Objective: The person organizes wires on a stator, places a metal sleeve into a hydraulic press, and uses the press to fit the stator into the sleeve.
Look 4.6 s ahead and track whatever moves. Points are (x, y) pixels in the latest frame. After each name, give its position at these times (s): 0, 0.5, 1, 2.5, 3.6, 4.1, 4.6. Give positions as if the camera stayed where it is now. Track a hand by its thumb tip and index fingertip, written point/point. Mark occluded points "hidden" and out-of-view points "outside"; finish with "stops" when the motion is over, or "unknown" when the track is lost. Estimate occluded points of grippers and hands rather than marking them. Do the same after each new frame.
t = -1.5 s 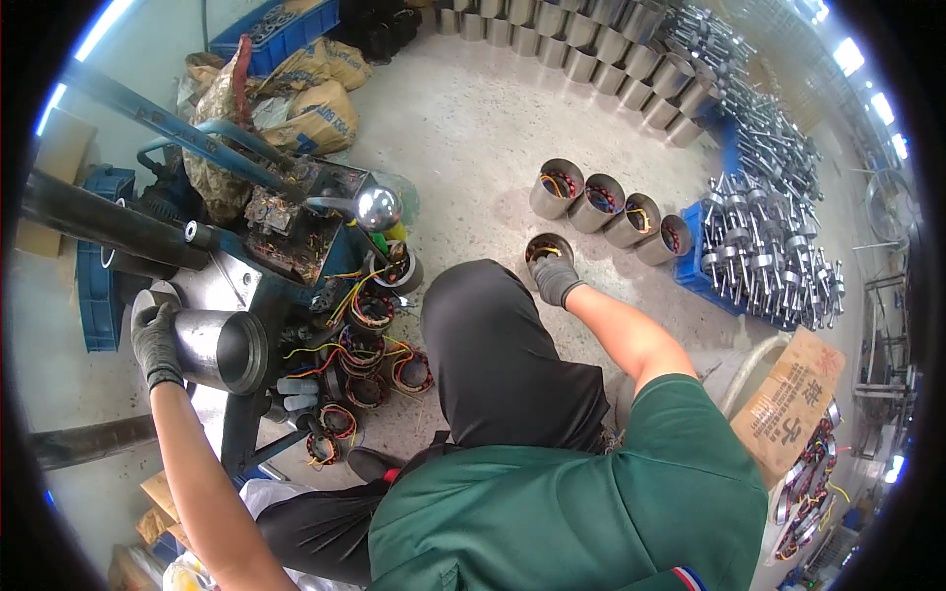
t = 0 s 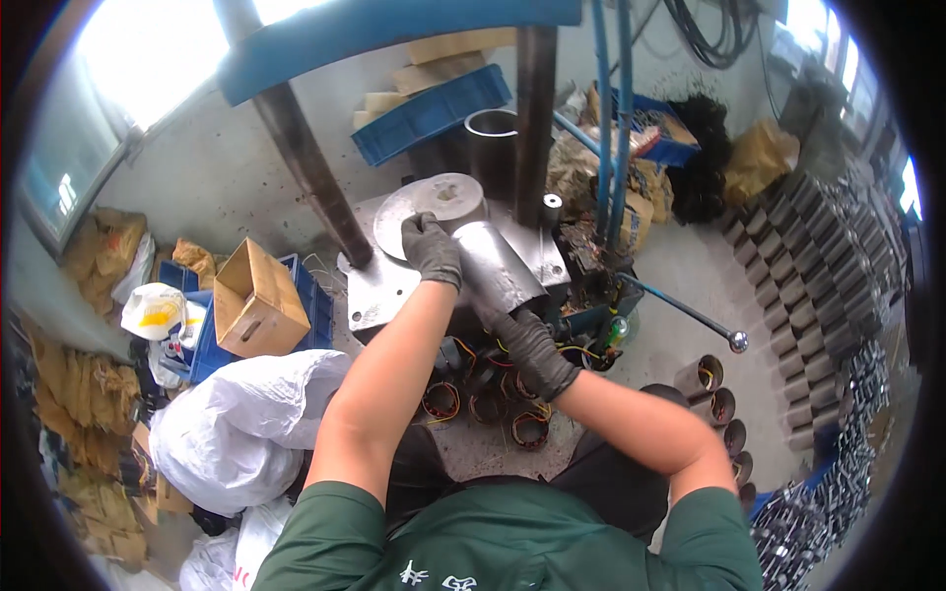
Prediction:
empty steel sleeve: (495, 269) (494, 277) (506, 233) (444, 163) stops
stator ring with red windings and colored wires: hidden hidden hidden hidden hidden (476, 375) (522, 288)
left hand: (426, 211)/(429, 218) (467, 289)/(462, 288) (474, 228)/(489, 234) (361, 229)/(370, 225) (358, 238)/(381, 235) (376, 233)/(393, 235) (501, 301)/(494, 268)
right hand: (488, 334)/(494, 312) (498, 300)/(496, 287) (490, 265)/(496, 234) (436, 305)/(417, 289) (441, 411)/(441, 397) (496, 355)/(492, 364) (564, 273)/(550, 277)

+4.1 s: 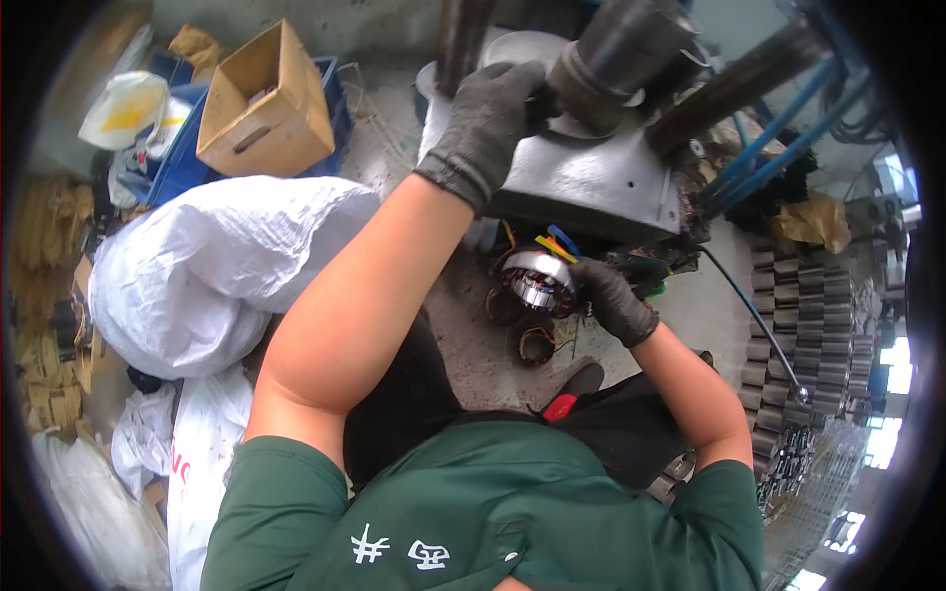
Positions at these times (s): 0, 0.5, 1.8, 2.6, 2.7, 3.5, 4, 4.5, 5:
stator ring with red windings and colored wires: (538, 281) (664, 226) (667, 219) (596, 123) (594, 121) (593, 135) (603, 143) (609, 142) (625, 151)
thin metal rod tool: hidden hidden hidden hidden hidden hidden (671, 234) (673, 224) (651, 223)
left hand: (540, 66)/(551, 80) (654, 233)/(644, 186) (663, 237)/(647, 183) (585, 135)/(580, 129) (583, 130)/(579, 127) (605, 158)/(604, 155) (606, 165)/(607, 162) (612, 168)/(608, 154) (619, 180)/(605, 147)
right hand: (573, 270)/(558, 276) (700, 233)/(687, 229) (718, 215)/(666, 203) (662, 186)/(673, 180) (665, 188)/(673, 181) (714, 251)/(695, 222) (673, 241)/(657, 222) (690, 245)/(672, 216) (645, 237)/(640, 216)

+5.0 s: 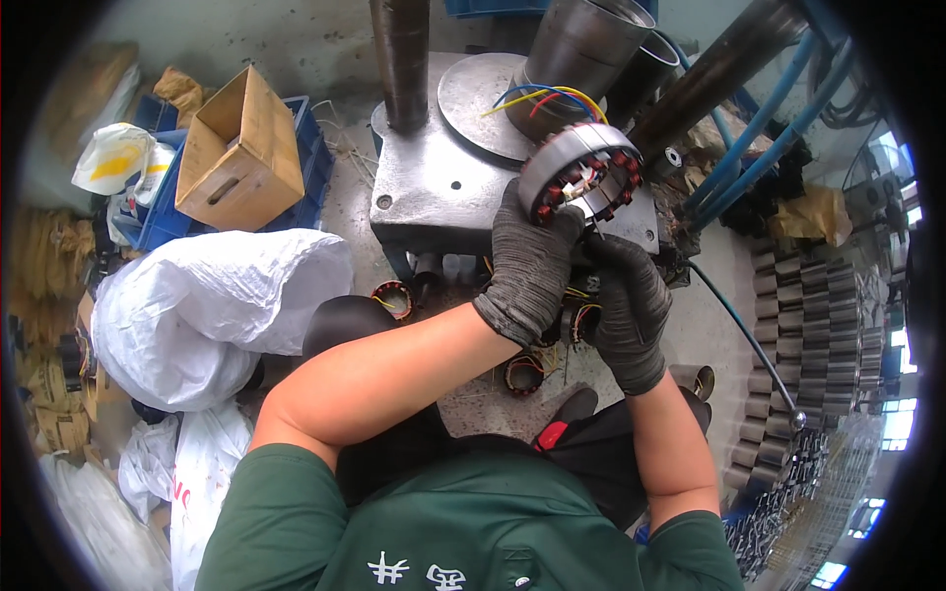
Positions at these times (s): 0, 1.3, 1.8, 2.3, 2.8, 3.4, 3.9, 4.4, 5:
stator ring with red windings and colored wires: (581, 174) (597, 238) (574, 199) (569, 199) (569, 199) (577, 206) (588, 215) (591, 229) (583, 229)
thin metal rod tool: (612, 253) (714, 288) (716, 323) (687, 287) (673, 299) (689, 288) (686, 292) (672, 285) (702, 282)
left hand: (575, 208)/(559, 172) (588, 234)/(581, 196) (566, 229)/(573, 222) (558, 226)/(573, 222) (559, 226)/(577, 221) (568, 230)/(561, 228) (577, 237)/(576, 227) (583, 248)/(585, 233) (570, 243)/(573, 227)
right hand: (606, 270)/(599, 246) (708, 272)/(695, 249) (702, 294)/(684, 268) (684, 285)/(664, 262) (668, 294)/(650, 271) (682, 281)/(668, 260) (667, 272)/(655, 256) (658, 267)/(641, 260) (699, 270)/(681, 257)

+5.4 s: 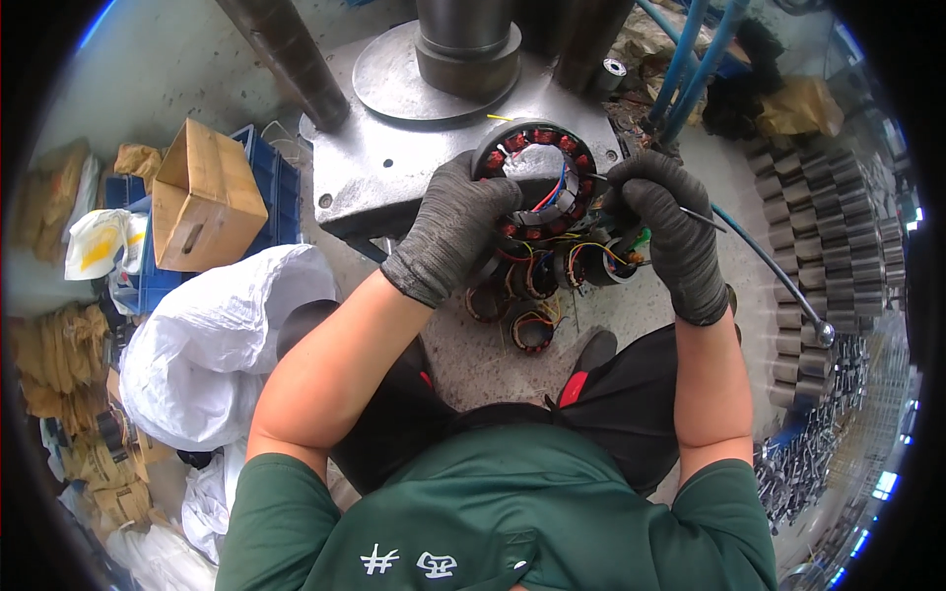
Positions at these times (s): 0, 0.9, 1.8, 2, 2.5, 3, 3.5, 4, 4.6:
stator ring with red windings and colored wires: (534, 180) (532, 194) (494, 164) (497, 167) (510, 173) (525, 169) (483, 160) (495, 168) (507, 177)
thin metal rod tool: (653, 198) (631, 191) (669, 204) (653, 227) (647, 230) (612, 232) (622, 236) (648, 224) (649, 197)
left hand: (519, 190)/(524, 172) (514, 192)/(526, 175) (473, 180)/(491, 131) (473, 184)/(484, 122) (509, 183)/(499, 121) (514, 186)/(505, 120) (470, 171)/(477, 114) (486, 181)/(482, 114) (499, 190)/(500, 126)
right hand: (629, 185)/(612, 182) (605, 174)/(592, 155) (667, 199)/(637, 172) (651, 228)/(628, 205) (634, 224)/(614, 205) (587, 217)/(576, 205) (598, 224)/(587, 206) (627, 220)/(610, 196) (624, 190)/(605, 185)

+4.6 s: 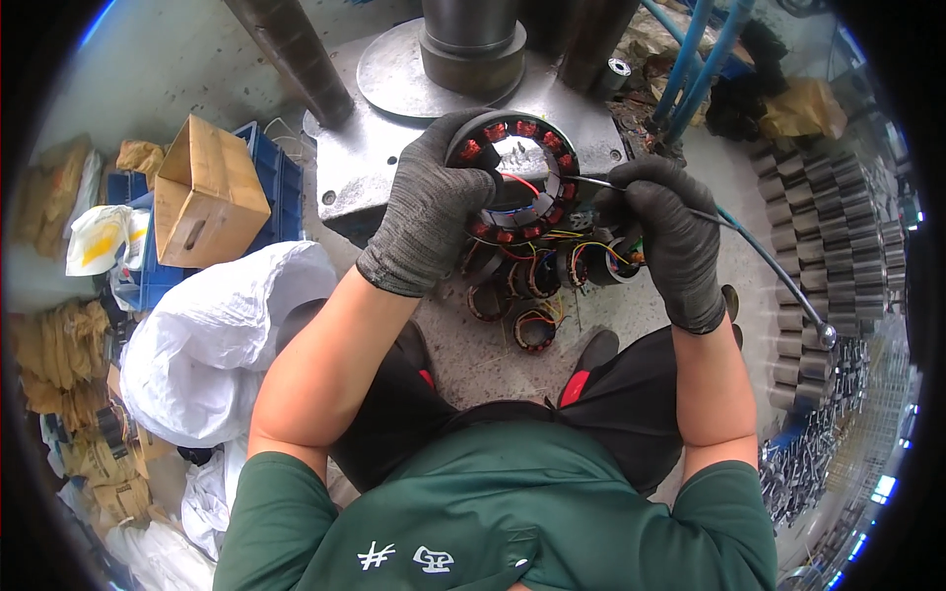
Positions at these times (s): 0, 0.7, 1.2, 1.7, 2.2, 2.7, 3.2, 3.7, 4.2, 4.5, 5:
stator ring with red windings and colored wires: (511, 176) (512, 193) (524, 202) (524, 205) (521, 204) (522, 206) (532, 216) (547, 170) (506, 167) (504, 167) (512, 168)
thin metal rod tool: (653, 198) (667, 217) (670, 205) (671, 203) (655, 193) (605, 241) (620, 199) (625, 194) (630, 186) (663, 210) (648, 221)
left hand: (504, 189)/(504, 125) (490, 201)/(507, 142) (498, 207)/(528, 145) (495, 211)/(524, 150) (497, 206)/(524, 147) (496, 213)/(519, 151) (500, 225)/(532, 146) (534, 183)/(503, 120) (477, 181)/(475, 121) (473, 175)/(476, 124) (482, 184)/(484, 123)
right hand: (628, 191)/(609, 185) (643, 205)/(625, 195) (654, 195)/(630, 188) (664, 193)/(638, 184) (655, 181)/(632, 177) (581, 222)/(581, 208) (576, 212)/(577, 171) (583, 194)/(580, 176) (623, 189)/(601, 166) (674, 220)/(641, 183) (634, 218)/(617, 198)

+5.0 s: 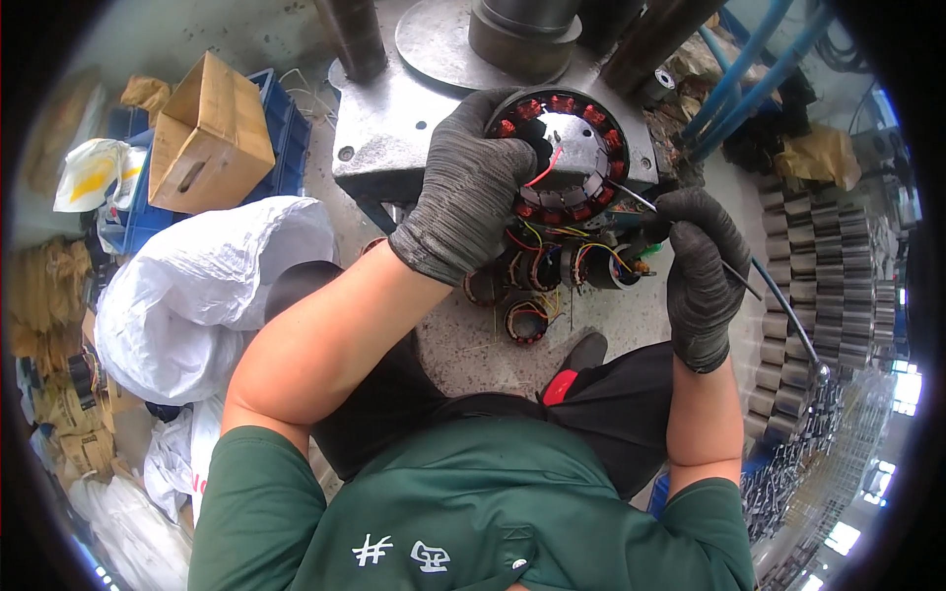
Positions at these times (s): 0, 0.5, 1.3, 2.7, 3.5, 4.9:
stator ring with red windings and colored wires: (557, 155) (549, 157) (538, 157) (543, 160) (614, 196) (585, 223)
thin metal rod tool: (689, 235) (630, 261) (678, 254) hidden hidden hidden
left hand: (527, 164)/(535, 104) (530, 164)/(529, 109) (516, 163)/(517, 100) (525, 156)/(509, 91) (568, 132)/(576, 120) (572, 186)/(578, 137)
right hand: (676, 229)/(662, 207) (614, 235)/(606, 215) (664, 246)/(660, 228) (607, 169)/(642, 103) (699, 175)/(607, 143) (667, 185)/(569, 171)

